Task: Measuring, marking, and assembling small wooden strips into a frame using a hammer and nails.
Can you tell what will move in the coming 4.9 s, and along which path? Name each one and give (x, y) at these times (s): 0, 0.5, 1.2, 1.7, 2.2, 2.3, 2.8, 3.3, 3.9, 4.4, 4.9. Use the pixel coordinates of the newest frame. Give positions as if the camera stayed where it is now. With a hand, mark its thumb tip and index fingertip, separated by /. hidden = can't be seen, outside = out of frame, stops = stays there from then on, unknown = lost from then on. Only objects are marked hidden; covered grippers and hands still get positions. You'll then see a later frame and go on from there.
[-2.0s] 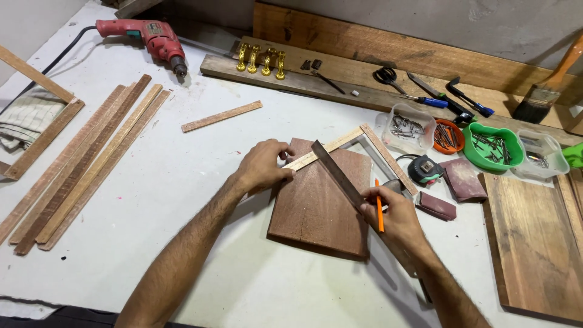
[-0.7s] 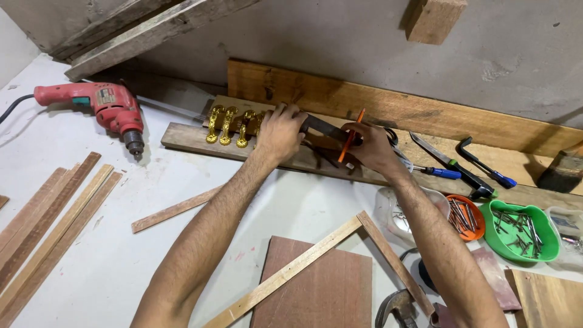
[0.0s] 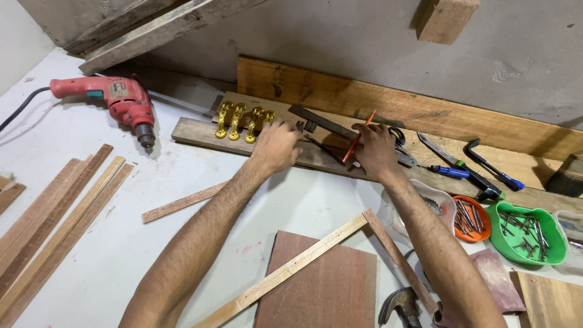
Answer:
dark metal ruler: (339, 129) (355, 129) stops
orange pencil: (359, 137) (287, 182) (273, 189) stops
short wooden strip: (193, 200) (193, 192) (231, 190) (280, 275) (336, 316) (334, 319) (331, 316) (334, 316) (336, 320) outside outside
L-shaped wooden frame piece: (278, 277) (278, 277) (278, 277) (278, 277) (298, 264) (296, 260) (301, 257) (303, 253) (305, 252) (312, 252) (396, 241)
left hand: (298, 151)/(297, 140) (227, 185)/(225, 170) (224, 197)/(220, 188) (297, 251)/(290, 235) (281, 252)/(285, 244) (283, 252)/(286, 246) (291, 256)/(289, 252) (294, 257)/(292, 254) (292, 262)/(288, 256) (310, 259)/(304, 254) (415, 262)/(405, 252)
right hand: (355, 148)/(356, 129) (287, 188)/(290, 182) (261, 185)/(266, 170) (310, 214)/(307, 216) (320, 275)/(317, 263) (316, 278)/(315, 267) (309, 278)/(310, 269) (311, 278)/(312, 270) (311, 277)/(314, 270) (326, 278)/(327, 271) (434, 261)/(433, 255)

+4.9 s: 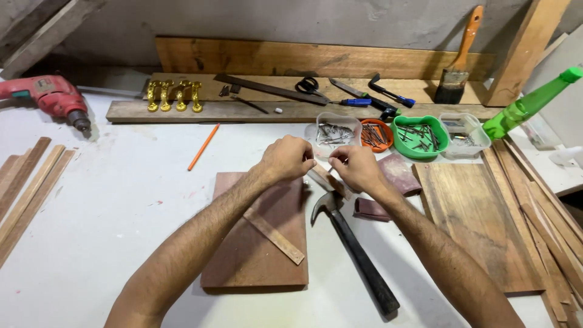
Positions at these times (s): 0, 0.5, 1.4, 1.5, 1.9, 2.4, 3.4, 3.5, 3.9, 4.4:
L-shaped wooden frame piece: (319, 170) (319, 170) (319, 170) (319, 170) (319, 170) (319, 170) (319, 170) (319, 170) (319, 170) (244, 186)
claw hammer with black handle: (355, 251) (355, 251) (355, 251) (355, 251) (355, 251) (355, 251) (364, 244) (367, 243) (352, 241) (308, 228)
left hand: (314, 163)/(308, 160) (326, 133)/(334, 130) (329, 137)/(335, 129) (329, 140)/(336, 128) (327, 128)/(332, 121) (347, 122)/(346, 116) (306, 169)/(303, 169) (296, 166)/(293, 164) (248, 175)/(246, 174) (234, 184)/(235, 181)
right hand: (330, 161)/(331, 159) (358, 131)/(352, 127) (357, 133)/(350, 130) (358, 133)/(352, 130) (338, 143)/(334, 140) (349, 119)/(350, 118) (336, 222)/(348, 216) (338, 225)/(346, 219) (329, 216)/(334, 211) (260, 219)/(273, 195)

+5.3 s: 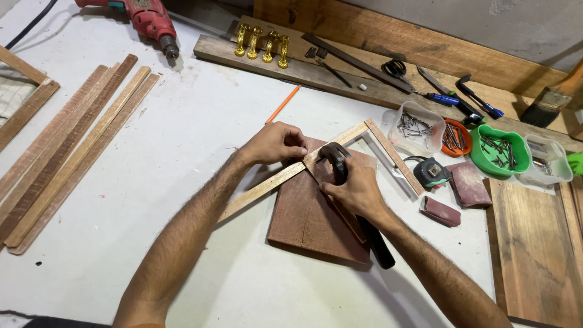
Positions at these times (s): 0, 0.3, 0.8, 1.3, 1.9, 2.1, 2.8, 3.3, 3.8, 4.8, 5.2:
short wooden strip: (333, 200) (334, 201) (333, 202) (333, 201) (335, 203) (337, 201) (334, 204) (334, 203) (334, 202) (342, 202) (344, 187)
L-shaped wooden frame piece: (304, 164) (304, 164) (304, 165) (304, 163) (306, 163) (306, 163) (304, 165) (304, 165) (305, 163) (308, 166) (314, 148)
claw hammer with black handle: (358, 202) (358, 204) (357, 204) (356, 202) (355, 203) (362, 201) (360, 201) (359, 200) (360, 195) (373, 201) (371, 190)
small nail: (305, 150) (305, 150) (297, 142) (308, 157) (308, 158) (309, 159) (305, 160) (307, 160) (307, 159) hidden hidden
left hand: (305, 152)/(305, 149) (305, 152)/(304, 149) (305, 153)/(304, 150) (307, 154)/(307, 151) (308, 160)/(308, 155) (310, 163)/(308, 157) (308, 162)/(307, 158) (310, 161)/(308, 157) (307, 161)/(307, 157) (313, 177)/(297, 151) (314, 159)/(310, 143)
right hand: (323, 188)/(333, 165) (323, 186)/(334, 162) (322, 186)/(334, 161) (323, 185)/(334, 161) (324, 185)/(335, 164) (334, 180)/(339, 167) (328, 176)/(335, 157) (329, 175)/(331, 159) (333, 167)/(335, 153) (348, 182)/(353, 166) (354, 176)/(359, 155)

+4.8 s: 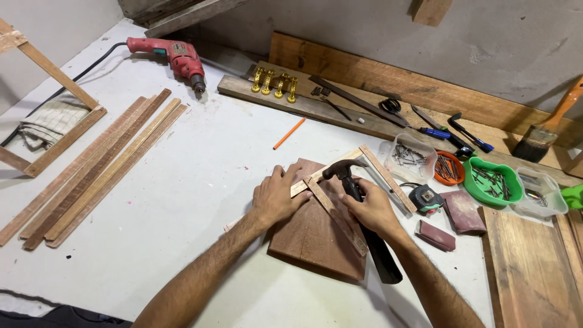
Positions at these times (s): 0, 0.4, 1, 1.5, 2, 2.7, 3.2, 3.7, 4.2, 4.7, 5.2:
short wooden strip: (335, 216) (337, 203) (340, 198) (339, 199) (338, 199) (338, 199) (337, 198) (338, 199) (341, 205) (306, 164) (264, 178)
L-shaped wooden frame piece: (305, 183) (312, 169) (314, 163) (313, 165) (313, 164) (313, 164) (313, 164) (314, 164) (321, 164) (265, 143) (226, 161)
claw hammer with black handle: (366, 219) (366, 208) (366, 189) (364, 184) (366, 181) (365, 179) (362, 183) (359, 188) (385, 198) (403, 210) (351, 205)
left hand: (309, 193)/(296, 170) (311, 178)/(308, 165) (323, 172)/(307, 159) (324, 173)/(307, 166) (324, 174)/(308, 167) (323, 173)/(308, 167) (323, 172)/(307, 166) (321, 171)/(307, 166) (326, 169)/(319, 164) (270, 143)/(272, 148) (231, 157)/(229, 167)
right hand: (340, 197)/(346, 184) (346, 192)/(351, 175) (345, 177)/(351, 164) (339, 173)/(340, 163) (341, 173)/(342, 161) (340, 165)/(344, 151) (338, 174)/(336, 166) (337, 177)/(338, 164) (358, 181)/(362, 167) (375, 178)/(377, 169) (327, 194)/(331, 178)

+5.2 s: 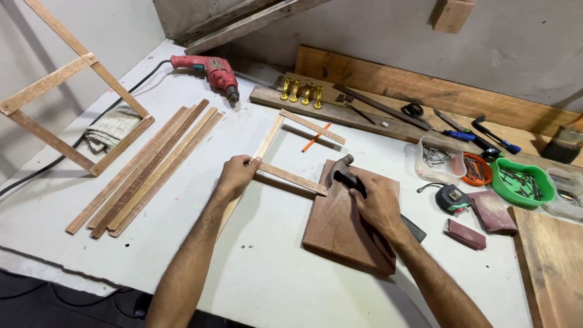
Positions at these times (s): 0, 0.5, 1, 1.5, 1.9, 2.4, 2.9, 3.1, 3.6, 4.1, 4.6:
short wooden strip: (291, 179) (279, 184) (269, 184) (248, 168) (252, 166) (245, 171) (250, 173) (250, 173) (250, 173) (250, 173) hidden
L-shaped wooden frame piece: (255, 162) (241, 166) (243, 173) (220, 161) (224, 158) (210, 161) (216, 163) stops
claw hammer with black handle: (375, 200) (351, 195) (353, 199) (353, 199) (353, 199) (353, 199) (356, 200) (364, 201) (391, 196) (401, 196) (402, 190)
reddish-brown wooden block: (353, 217) (353, 217) (353, 217) (353, 217) (353, 217) (353, 217) (341, 217) (346, 217) (361, 211) (372, 208) (435, 167)
left hand: (260, 159)/(257, 169) (264, 184)/(266, 174) (247, 188)/(246, 173) (215, 180)/(213, 168) (219, 177)/(216, 165) (262, 187)/(260, 174) (302, 255)/(318, 201) (304, 261)/(321, 203) (322, 256)/(333, 202) (355, 235)/(356, 196) (497, 259)/(504, 245)
right hand: (350, 194)/(353, 180) (339, 187)/(347, 175) (277, 189)/(283, 175) (254, 174)/(255, 167) (257, 176)/(259, 166) (291, 181)/(291, 164) (342, 196)/(351, 177) (349, 196)/(361, 186) (370, 190)/(382, 185) (388, 199)/(397, 188) (524, 240)/(537, 231)

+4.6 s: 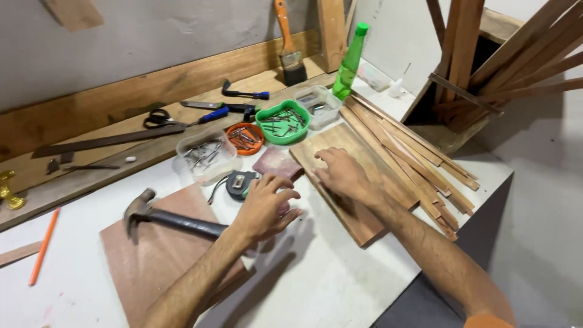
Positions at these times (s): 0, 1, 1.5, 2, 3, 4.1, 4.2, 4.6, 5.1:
short pinkish wooden strip: hidden (399, 137) (404, 130) (409, 127) (396, 141) (383, 133) (371, 130) (310, 120) (266, 165)
left hand: (300, 214)/(297, 199) (405, 155)/(394, 143) (406, 155)/(394, 141) (396, 144)/(392, 135) (398, 145)/(391, 136) (387, 127)/(378, 126) (381, 127)/(372, 124) (310, 131)/(305, 137) (265, 177)/(263, 174)
right hand: (314, 173)/(316, 158) (409, 142)/(409, 140) (408, 134)/(407, 133) (412, 128)/(413, 127) (414, 144)/(416, 146) (378, 108)/(373, 110) (378, 104)/(372, 107) (335, 117)/(331, 119) (273, 217)/(267, 204)

